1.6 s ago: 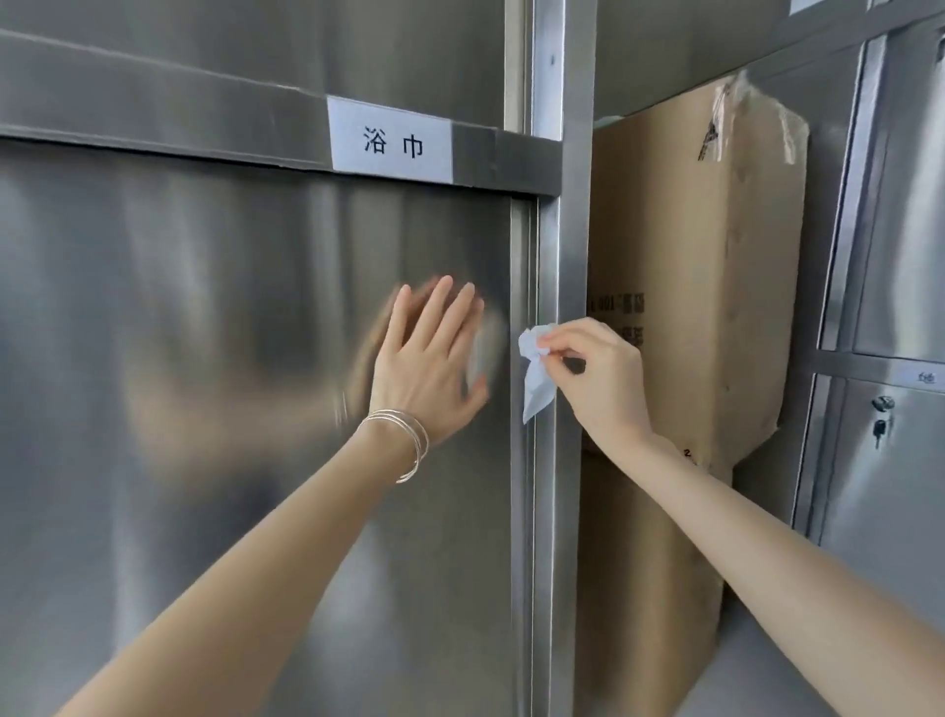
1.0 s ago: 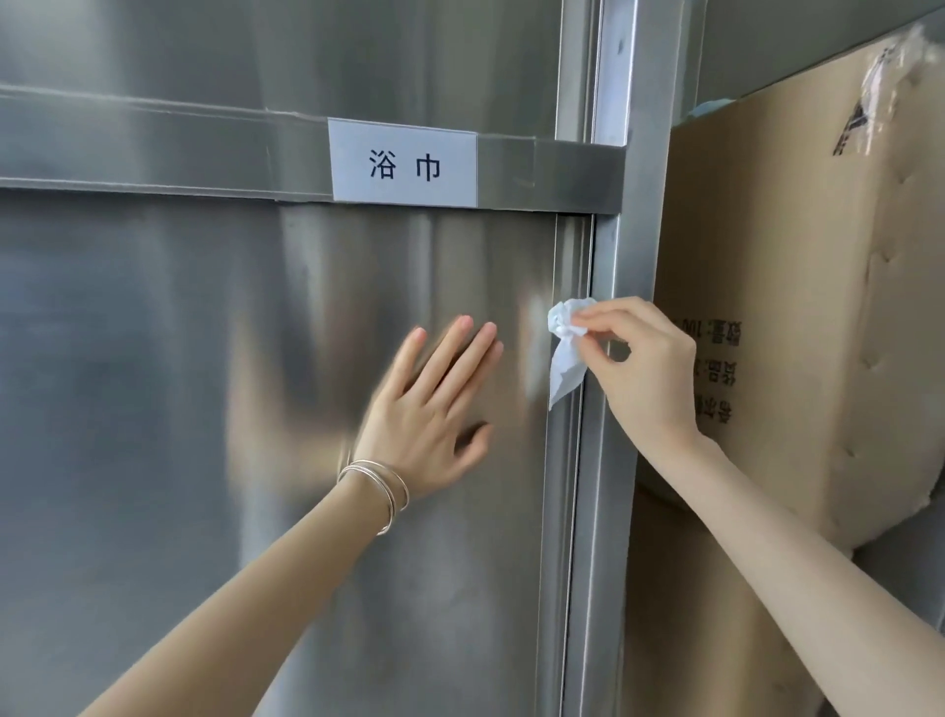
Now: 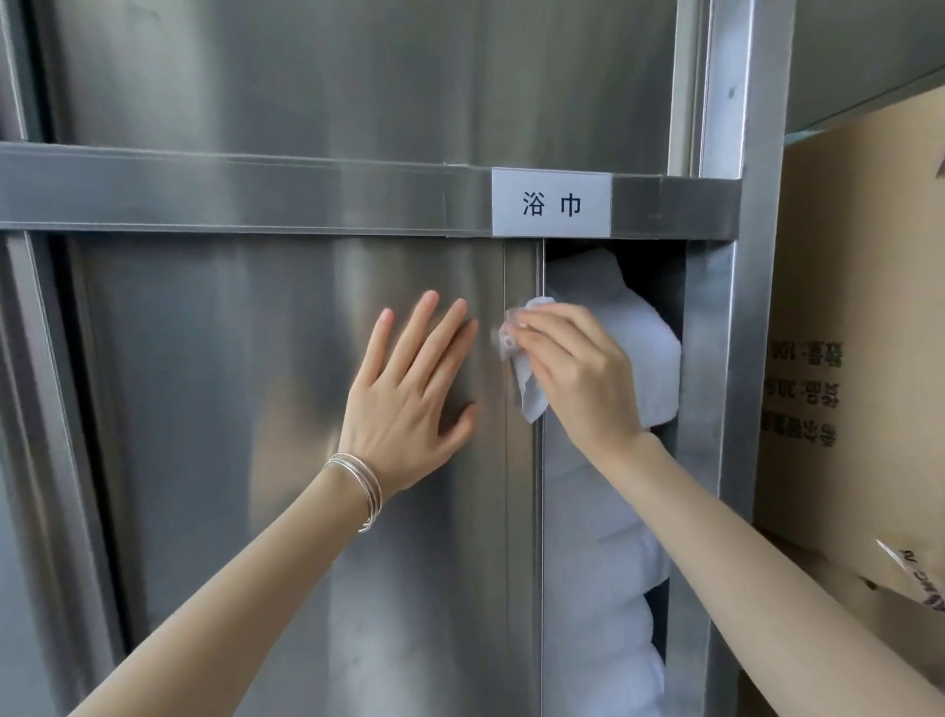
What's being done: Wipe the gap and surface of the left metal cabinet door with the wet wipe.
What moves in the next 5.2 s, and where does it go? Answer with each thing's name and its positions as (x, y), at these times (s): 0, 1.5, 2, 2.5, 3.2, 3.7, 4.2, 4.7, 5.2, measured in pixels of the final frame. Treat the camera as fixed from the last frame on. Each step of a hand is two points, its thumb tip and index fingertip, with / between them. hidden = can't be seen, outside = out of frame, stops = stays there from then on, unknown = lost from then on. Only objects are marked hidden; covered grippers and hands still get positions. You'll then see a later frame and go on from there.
white wet wipe: (526, 355) (515, 352) (514, 360) (515, 424) (521, 520) (522, 636) (522, 675) (522, 707) (520, 698)
steel sliding cabinet door: (303, 532) (302, 528) (301, 523) (307, 519) (325, 527) (323, 513) (343, 502) (359, 513) (364, 524)
left hand: (466, 392)/(460, 314) (458, 393)/(444, 314) (457, 394)/(445, 315) (458, 396)/(448, 315) (464, 496)/(460, 414) (465, 524)/(488, 447) (488, 555)/(511, 489) (497, 564)/(513, 513) (508, 580)/(520, 514)
right hand: (535, 333)/(520, 324) (524, 334)/(511, 328) (521, 337)/(511, 331) (525, 400)/(512, 391) (531, 487)/(515, 489) (528, 602)/(514, 609) (528, 643)/(515, 649) (528, 680)/(516, 676) (527, 673)/(516, 671)

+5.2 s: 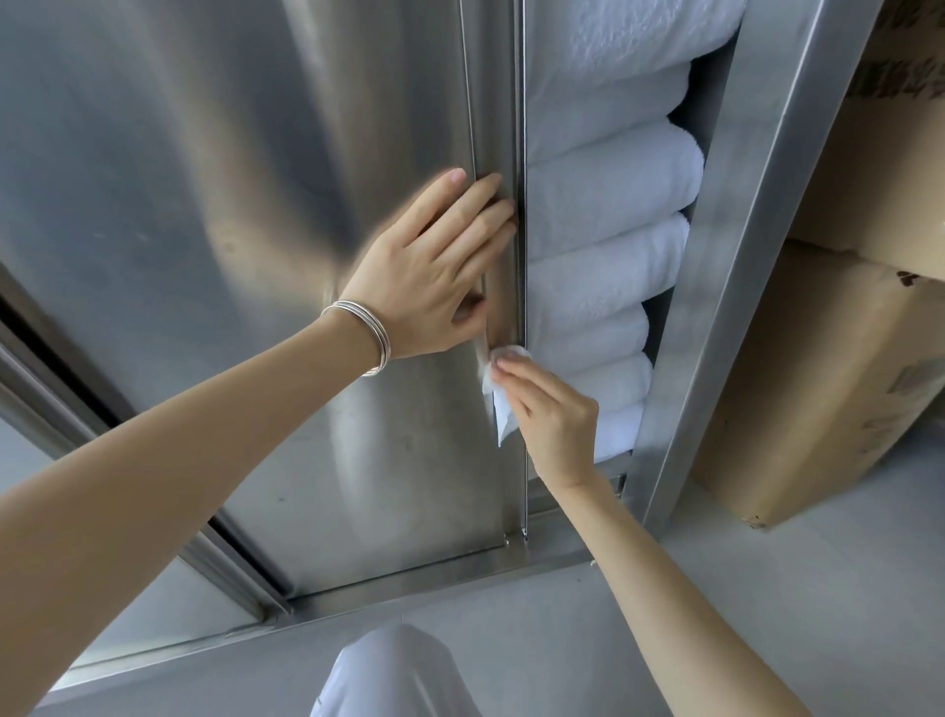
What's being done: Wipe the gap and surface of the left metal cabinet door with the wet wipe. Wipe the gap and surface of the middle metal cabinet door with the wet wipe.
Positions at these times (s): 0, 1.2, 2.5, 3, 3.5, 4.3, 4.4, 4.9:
white wet wipe: (502, 393) (502, 483) (507, 554) (614, 511) (673, 484) outside hidden hidden
steel sliding cabinet door: (288, 214) (318, 228) (335, 245) (420, 241) (473, 249) outside stops
left hand: (482, 277)/(496, 198) (479, 386)/(492, 343) (485, 386)/(498, 346) (574, 370)/(588, 327) (633, 361)/(640, 320) outside/(936, 238) outside unknown
right hand: (509, 375)/(497, 372) (509, 467)/(504, 467) (525, 552)/(514, 542) (631, 500)/(625, 493) (696, 473)/(686, 464) outside unknown

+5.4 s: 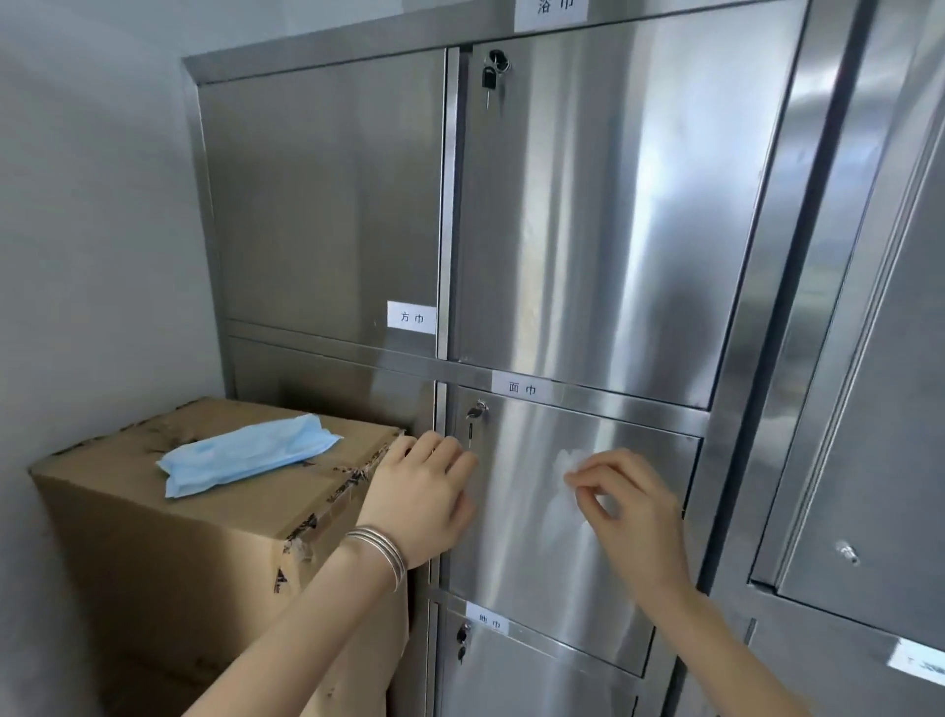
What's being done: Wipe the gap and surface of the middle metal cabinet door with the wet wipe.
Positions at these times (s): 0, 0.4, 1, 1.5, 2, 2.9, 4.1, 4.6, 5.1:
white wet wipe: (564, 500) (550, 399) (531, 302) (527, 305) (534, 311) (428, 156) outside outside outside
steel hinged cabinet door with key: (613, 207) (613, 207) (606, 228) (591, 226) (603, 207) (614, 209) (597, 225) (598, 226) (604, 230)
left hand: (455, 495)/(452, 485) (451, 391)/(446, 389) (450, 300)/(435, 282) (434, 317)/(422, 285) (412, 321)/(394, 290) (445, 254)/(436, 244) (449, 258)/(442, 242) (443, 260)/(439, 241) (439, 262)/(438, 244)
right hand: (585, 486)/(573, 483) (564, 394)/(554, 390) (545, 298)/(538, 292) (532, 292)/(531, 279) (551, 303)/(535, 289) (442, 154)/(420, 132) outside outside outside

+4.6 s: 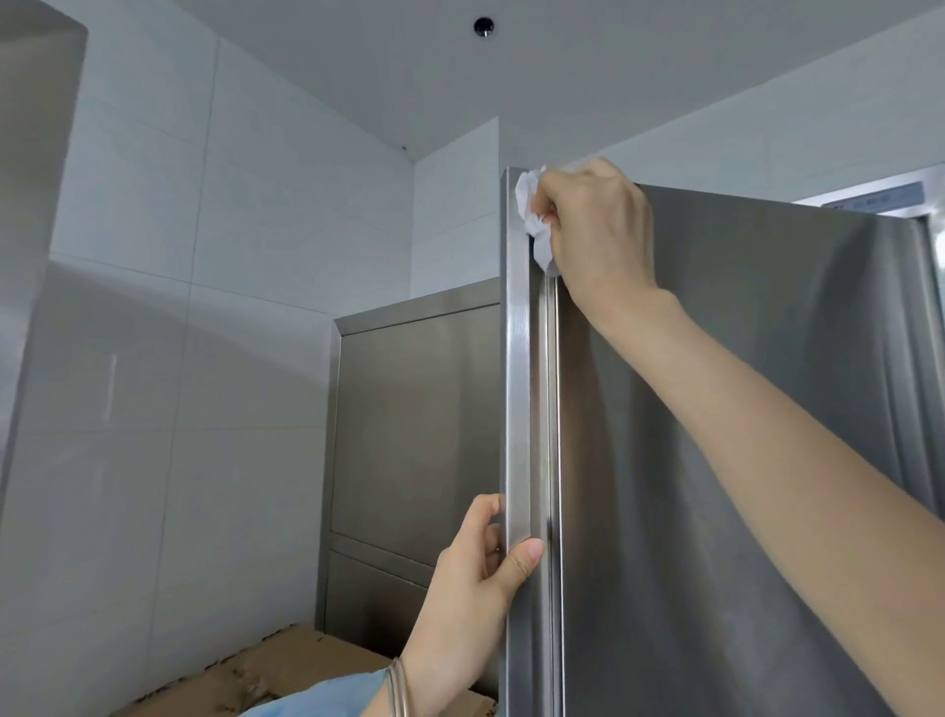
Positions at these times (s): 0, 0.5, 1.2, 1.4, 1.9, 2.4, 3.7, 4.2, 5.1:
white wet wipe: (534, 214) (532, 265) (538, 355) (541, 413) (534, 384) (537, 376) (530, 425) (522, 401) (524, 588)
steel hinged cabinet door with key: (731, 495) (741, 499) (758, 480) (753, 471) (743, 464) (740, 459) (733, 454) (722, 449) (732, 457)
left hand: (537, 538)/(532, 511) (533, 537)/(531, 514) (540, 544)/(535, 512) (537, 541)/(533, 512) (524, 610)/(530, 562) (526, 606)/(532, 564) (520, 601)/(524, 558) (521, 601)/(522, 557) (523, 383)/(547, 413)
right hand: (569, 224)/(552, 214) (559, 243)/(543, 242) (552, 363)/(531, 332) (560, 423)/(534, 389) (550, 394)/(516, 377) (546, 359)/(534, 365) (531, 411)/(509, 403) (537, 389)/(513, 378) (538, 571)/(520, 542)

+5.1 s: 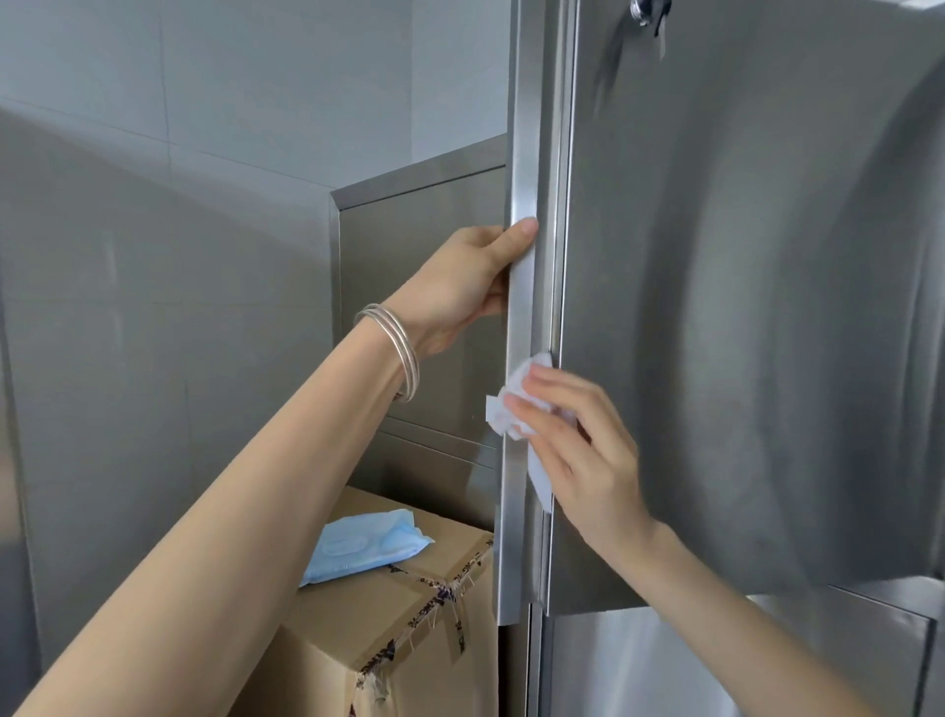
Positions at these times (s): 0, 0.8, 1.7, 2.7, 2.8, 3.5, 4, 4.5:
white wet wipe: (521, 421) (535, 390) (518, 449) (541, 614) (562, 561) (563, 433) (576, 428) (568, 463)
steel hinged cabinet door with key: (746, 296) (748, 299) (717, 296) (721, 278) (717, 277) (707, 307) (702, 303) (689, 380)
left hand: (530, 223)/(554, 258) (528, 225)/(549, 258) (506, 337)/(517, 373) (500, 349)/(506, 360) (499, 351)/(501, 350) (522, 345)/(519, 335) (545, 353)/(533, 344) (534, 450)/(526, 432)
right hand: (536, 406)/(520, 382) (542, 356)/(528, 343) (532, 426)/(519, 416) (557, 598)/(538, 592) (586, 552)/(557, 539) (581, 423)/(565, 419) (592, 415)/(576, 414) (585, 454)/(569, 450)

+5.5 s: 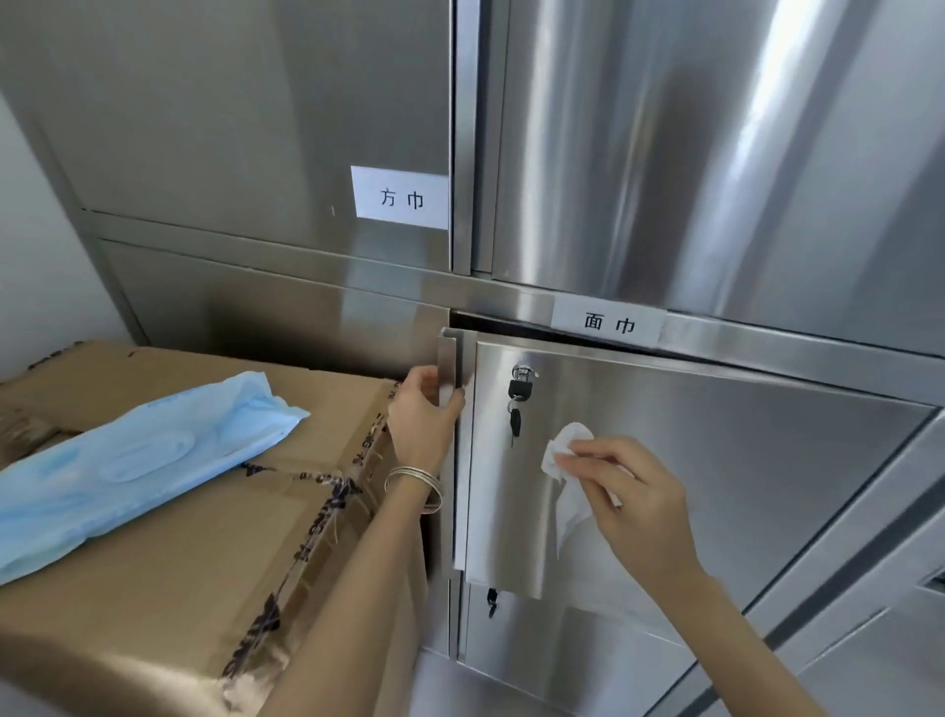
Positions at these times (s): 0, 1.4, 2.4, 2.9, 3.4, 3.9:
white wet wipe: (565, 470) (449, 652) outside outside outside outside
steel hinged cabinet door with key: (664, 495) outside outside outside outside outside
left hand: (459, 389)/(438, 373) (470, 697)/(452, 675) outside outside outside outside
right hand: (586, 460)/(567, 453) (471, 680)/(444, 661) outside outside outside outside

